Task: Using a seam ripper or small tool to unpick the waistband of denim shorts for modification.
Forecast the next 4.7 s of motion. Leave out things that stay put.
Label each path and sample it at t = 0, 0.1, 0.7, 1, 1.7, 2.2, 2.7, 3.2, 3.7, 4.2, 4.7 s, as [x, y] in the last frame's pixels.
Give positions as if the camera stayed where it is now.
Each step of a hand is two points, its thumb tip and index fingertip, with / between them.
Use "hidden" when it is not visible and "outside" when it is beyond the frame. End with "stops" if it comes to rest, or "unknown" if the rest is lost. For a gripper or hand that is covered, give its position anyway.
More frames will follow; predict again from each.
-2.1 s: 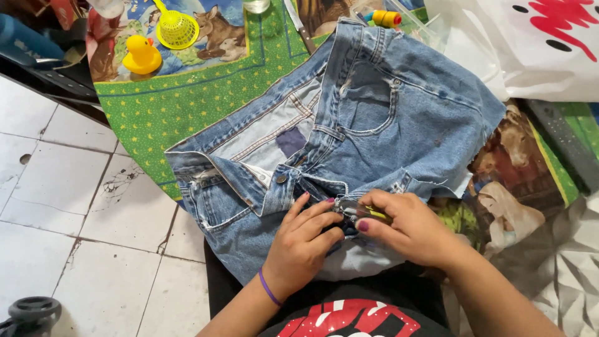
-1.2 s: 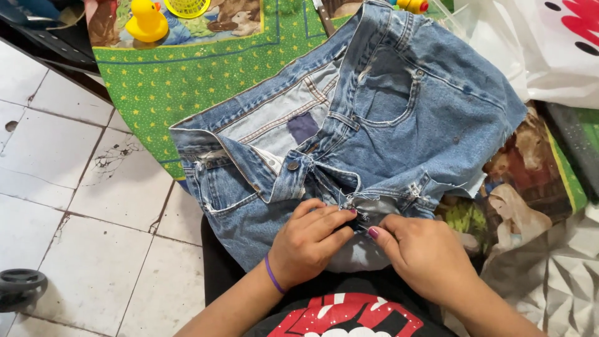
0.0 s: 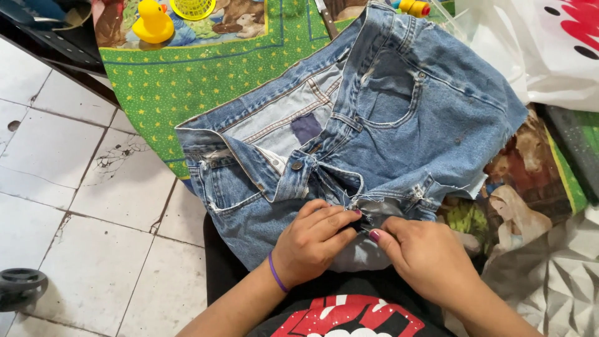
yellow-handled thread snips: [369, 229] [369, 229] [368, 224] [371, 234] [371, 227] [371, 232] [369, 231] [373, 236] [371, 234] [374, 239] [392, 226]
left hand: [348, 232]/[353, 234] [347, 232]/[354, 234] [348, 233]/[354, 235] [347, 233]/[354, 234] [350, 230]/[354, 234] [350, 230]/[353, 235] [355, 234]/[352, 239] [356, 234]/[352, 241] [352, 237]/[354, 246] stops
right hand: [374, 234]/[393, 246] [375, 234]/[394, 246] [369, 232]/[389, 244] [374, 238]/[394, 250] [376, 234]/[393, 245] [377, 237]/[395, 249] [376, 234]/[393, 246] [377, 239]/[395, 252] [376, 237]/[396, 252] [378, 241]/[397, 258] [374, 231]/[380, 215]

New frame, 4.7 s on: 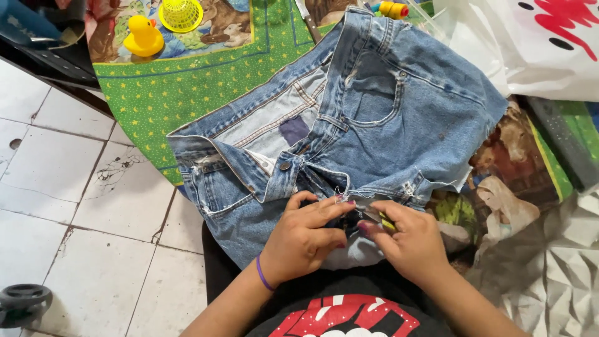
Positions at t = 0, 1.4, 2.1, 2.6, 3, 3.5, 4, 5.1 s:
yellow-handled thread snips: [380, 220] [367, 242] [384, 240] [382, 238] [389, 209] [383, 214] [386, 207] [375, 232]
left hand: [341, 236]/[345, 244] [337, 207]/[335, 208] [347, 226]/[366, 218] [347, 223]/[344, 225] [349, 218]/[348, 221] [355, 219]/[356, 218] [351, 212]/[355, 216] [353, 214]/[356, 215]
right hand: [363, 226]/[369, 209] [359, 247]/[353, 224] [374, 232]/[366, 228] [368, 231]/[365, 228] [365, 208]/[372, 205] [368, 214]/[365, 208] [369, 210]/[363, 208] [383, 231]/[374, 251]

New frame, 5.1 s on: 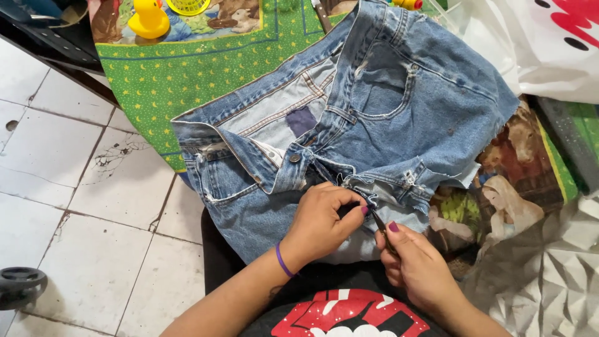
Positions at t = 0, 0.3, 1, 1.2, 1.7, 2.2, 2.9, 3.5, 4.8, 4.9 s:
yellow-handled thread snips: [382, 227] [385, 232] [379, 227] [379, 227] [399, 219] [401, 243] [390, 243] stops
left hand: [363, 208]/[365, 209] [365, 210]/[367, 211] [360, 209]/[365, 211] [360, 208]/[365, 211] [372, 221]/[365, 217] [364, 230]/[367, 233] [368, 235]/[370, 241] [370, 242]/[372, 245] [374, 238]/[375, 242] [375, 239]/[375, 243]
right hand: [390, 227]/[380, 246] [390, 224]/[380, 244] [385, 223]/[379, 246] [385, 224]/[379, 246] [386, 222]/[374, 199] [385, 233]/[381, 231] [401, 239]/[404, 270] [397, 242]/[402, 271] [399, 247]/[403, 276] [398, 247]/[403, 276]

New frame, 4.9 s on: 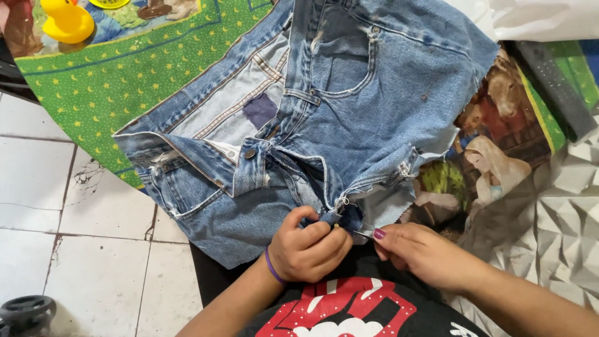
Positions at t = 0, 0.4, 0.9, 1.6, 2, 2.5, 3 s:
yellow-handled thread snips: [369, 235] [366, 234] [365, 235] [375, 207] [377, 204] [377, 204] [370, 242]
right hand: [378, 234]/[386, 262] [372, 231]/[382, 258] [371, 230]/[385, 255] [358, 216]/[379, 229] [362, 211]/[379, 222] [363, 211]/[378, 221] [378, 238]/[382, 270]

